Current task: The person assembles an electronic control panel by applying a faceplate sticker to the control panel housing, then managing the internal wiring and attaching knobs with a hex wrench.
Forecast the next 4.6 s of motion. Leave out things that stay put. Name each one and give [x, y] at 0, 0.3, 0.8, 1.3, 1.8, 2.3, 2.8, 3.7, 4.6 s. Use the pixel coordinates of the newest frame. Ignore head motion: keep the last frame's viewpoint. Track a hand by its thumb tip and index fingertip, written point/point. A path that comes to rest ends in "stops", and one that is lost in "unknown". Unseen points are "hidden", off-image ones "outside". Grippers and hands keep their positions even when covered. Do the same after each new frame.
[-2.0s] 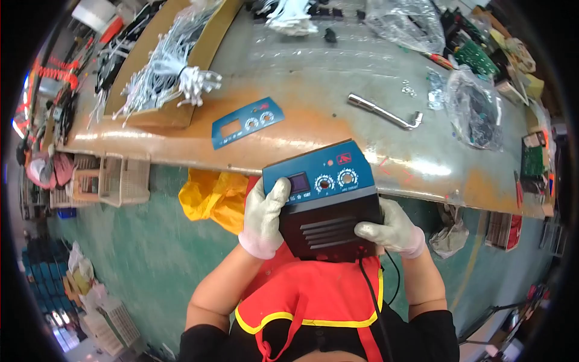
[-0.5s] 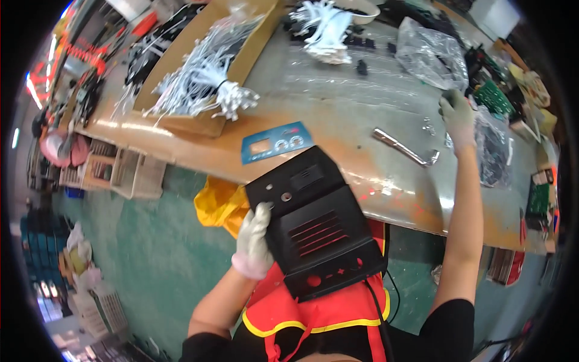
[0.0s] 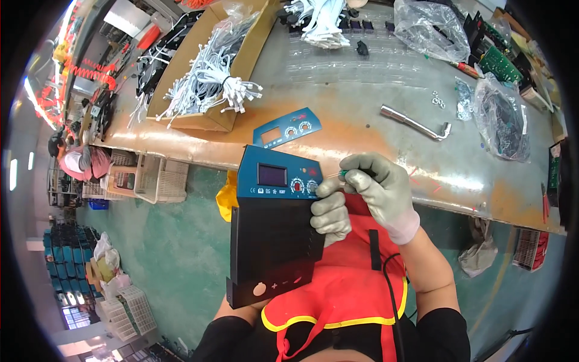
black control panel housing with blue faceplate: [276, 222] [284, 236] [373, 237] [378, 242] [373, 242] [360, 234] [356, 226] [350, 226] [368, 158]
small green indicator LED: [343, 175] [335, 183] [349, 188] [361, 192] [351, 193] [339, 185] [330, 185] [318, 185] [348, 116]
left hand: [305, 182]/[318, 191] [305, 199]/[318, 208] [337, 178]/[356, 181] [352, 191]/[359, 184] [343, 193]/[351, 182] [332, 189]/[340, 183] [326, 185]/[336, 187] [302, 189]/[317, 194] [310, 165]/[311, 151]
right hand: [352, 173]/[343, 164] [345, 185]/[337, 177] [362, 187]/[355, 181] [368, 183]/[361, 176] [369, 178]/[360, 169] [358, 192]/[356, 177] [338, 182]/[334, 175] [368, 167]/[359, 145] [405, 158]/[406, 142]

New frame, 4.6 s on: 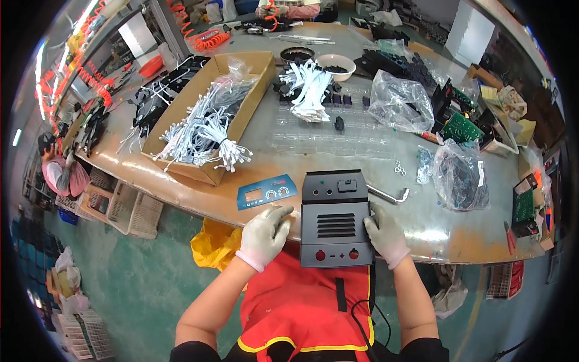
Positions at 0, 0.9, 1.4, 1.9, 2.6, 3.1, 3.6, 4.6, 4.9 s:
black control panel housing with blue faceplate: [336, 219] [332, 216] [332, 216] [332, 216] [332, 216] [332, 216] [332, 216] [330, 230] [341, 235]
white ribbon cable with connectors: hidden hidden hidden [300, 201] [318, 240] [310, 281] [317, 266] [327, 275] [319, 281]
black rotary potentiometer: hidden hidden hidden hidden [349, 233] [347, 265] [367, 260] [381, 249] [370, 267]
left hand: [287, 222]/[289, 211] [292, 220]/[293, 217] [294, 219]/[296, 215] [263, 186]/[288, 183] [315, 252]/[314, 249] [310, 261]/[311, 254] [298, 235]/[303, 239] [316, 202]/[314, 193] [321, 248]/[326, 235]
right hand: [368, 219]/[370, 206] [300, 61]/[304, 61] [303, 43]/[297, 48] [347, 212]/[333, 206] [317, 244]/[312, 234] [319, 270]/[319, 260] [333, 261]/[330, 249] [353, 245]/[345, 246] [333, 264]/[331, 261]

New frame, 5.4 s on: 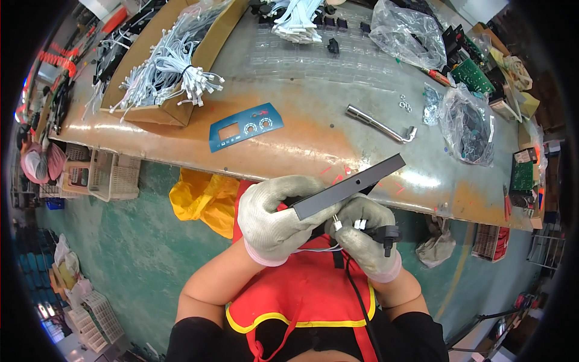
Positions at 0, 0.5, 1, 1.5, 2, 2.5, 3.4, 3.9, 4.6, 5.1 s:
black control panel housing with blue faceplate: [349, 188] [351, 194] [354, 195] [354, 194] [353, 197] [348, 187] [339, 183] [335, 189] [341, 191] [320, 189]
white ribbon cable with connectors: [321, 250] [323, 252] [328, 253] [329, 246] [332, 244] [328, 243] [318, 233] [331, 233] [360, 235] [350, 217]
black rotary potentiometer: [387, 235] [387, 237] [390, 231] [391, 235] [389, 241] [382, 227] [370, 222] [375, 235] hidden hidden
left hand: [322, 208]/[334, 204] [339, 215]/[336, 203] [322, 217]/[338, 209] [321, 214]/[339, 207] [321, 214]/[337, 209] [321, 213]/[340, 198] [298, 197]/[326, 179] [298, 193]/[322, 185] [327, 212]/[328, 187] [314, 170]/[319, 159]
right hand: [338, 233]/[337, 231] [339, 235]/[340, 234] [345, 234]/[342, 234] [344, 235]/[345, 231] [344, 236]/[344, 230] [339, 220]/[328, 210] [323, 236]/[319, 223] [324, 232]/[323, 217] [351, 188]/[360, 167] [347, 160]/[348, 141]

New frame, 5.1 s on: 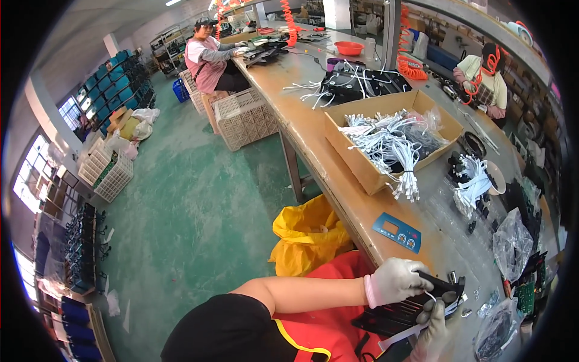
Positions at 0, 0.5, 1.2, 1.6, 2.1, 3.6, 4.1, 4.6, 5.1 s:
black control panel housing with blue faceplate: [407, 306] [405, 308] [411, 307] [409, 312] [408, 304] [412, 322] [415, 327] [416, 327] [413, 318]
white ribbon cable with connectors: [412, 331] [412, 321] [429, 315] [434, 316] [427, 317] [413, 346] [411, 350] [411, 349] [411, 337]
black rotary potentiometer: hidden hidden [457, 279] [454, 280] [452, 313] hidden hidden hidden hidden
left hand: [418, 293]/[427, 289] [404, 294]/[420, 275] [406, 283]/[409, 270] [405, 283]/[412, 271] [403, 281]/[408, 270] [398, 314]/[418, 301] [390, 323]/[422, 310] [395, 322]/[423, 309] [401, 310]/[420, 294]
right hand: [440, 300]/[446, 291] [445, 288]/[445, 284] [453, 292]/[453, 287] [458, 300]/[459, 289] [425, 328]/[437, 326] [438, 323]/[433, 325] [436, 328]/[430, 329] [437, 328]/[431, 326] [442, 316]/[428, 312]

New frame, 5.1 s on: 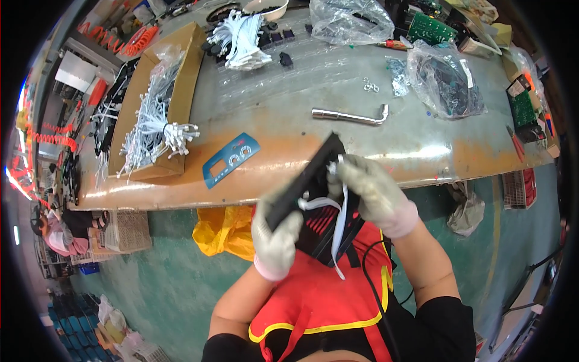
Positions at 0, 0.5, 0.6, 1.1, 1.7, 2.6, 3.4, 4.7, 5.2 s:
black control panel housing with blue faceplate: [317, 204] [302, 188] [303, 187] [306, 192] [305, 185] [305, 192] [274, 171] [307, 189] [278, 212]
small green indicator LED: hidden hidden hidden [280, 166] [277, 158] [277, 168] [242, 165] [329, 145] [279, 172]
white ribbon cable with connectors: [341, 217] [306, 190] [307, 189] [318, 197] [322, 191] [314, 204] [287, 173] hidden hidden
black rotary potentiometer: hidden [328, 156] [339, 153] hidden hidden hidden [291, 244] hidden hidden
left hand: [294, 215]/[289, 182] [268, 171]/[254, 153] [268, 172]/[253, 154] [276, 176]/[261, 157] [278, 171]/[263, 150] [265, 187]/[257, 164] [231, 186]/[217, 163] [268, 209]/[249, 162] [259, 248]/[265, 197]
right hand: [340, 166]/[327, 176] [334, 168]/[333, 148] [337, 163]/[340, 141] [316, 160]/[335, 150] [323, 157]/[317, 132] [332, 146]/[321, 133] [301, 225]/[286, 218] [369, 178]/[354, 172] [317, 173]/[303, 173]

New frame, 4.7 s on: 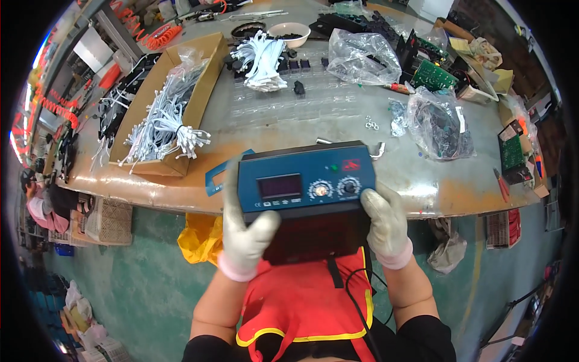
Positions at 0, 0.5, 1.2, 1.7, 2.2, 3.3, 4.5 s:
black control panel housing with blue faceplate: [309, 204] [278, 223] [317, 251] [315, 275] [300, 265] [277, 257] [272, 261]
small green indicator LED: [334, 167] [284, 187] [354, 254] [343, 265] hidden [257, 219] [272, 224]
white ribbon cable with connectors: hidden hidden [300, 258] [313, 281] [286, 269] hidden hidden
black rotary potentiometer: hidden hidden [333, 242] hidden hidden [274, 223] hidden
left hand: [273, 217]/[259, 173] [257, 253]/[266, 209] [339, 317]/[350, 262] [337, 226]/[340, 227] [293, 196]/[302, 220] [281, 193]/[277, 214] [280, 200]/[292, 201]
right hand: [365, 200]/[352, 194] [318, 192]/[304, 191] [348, 244]/[340, 234] [340, 255]/[328, 247] [306, 233]/[305, 245] [410, 123]/[411, 121] [300, 231]/[289, 228]

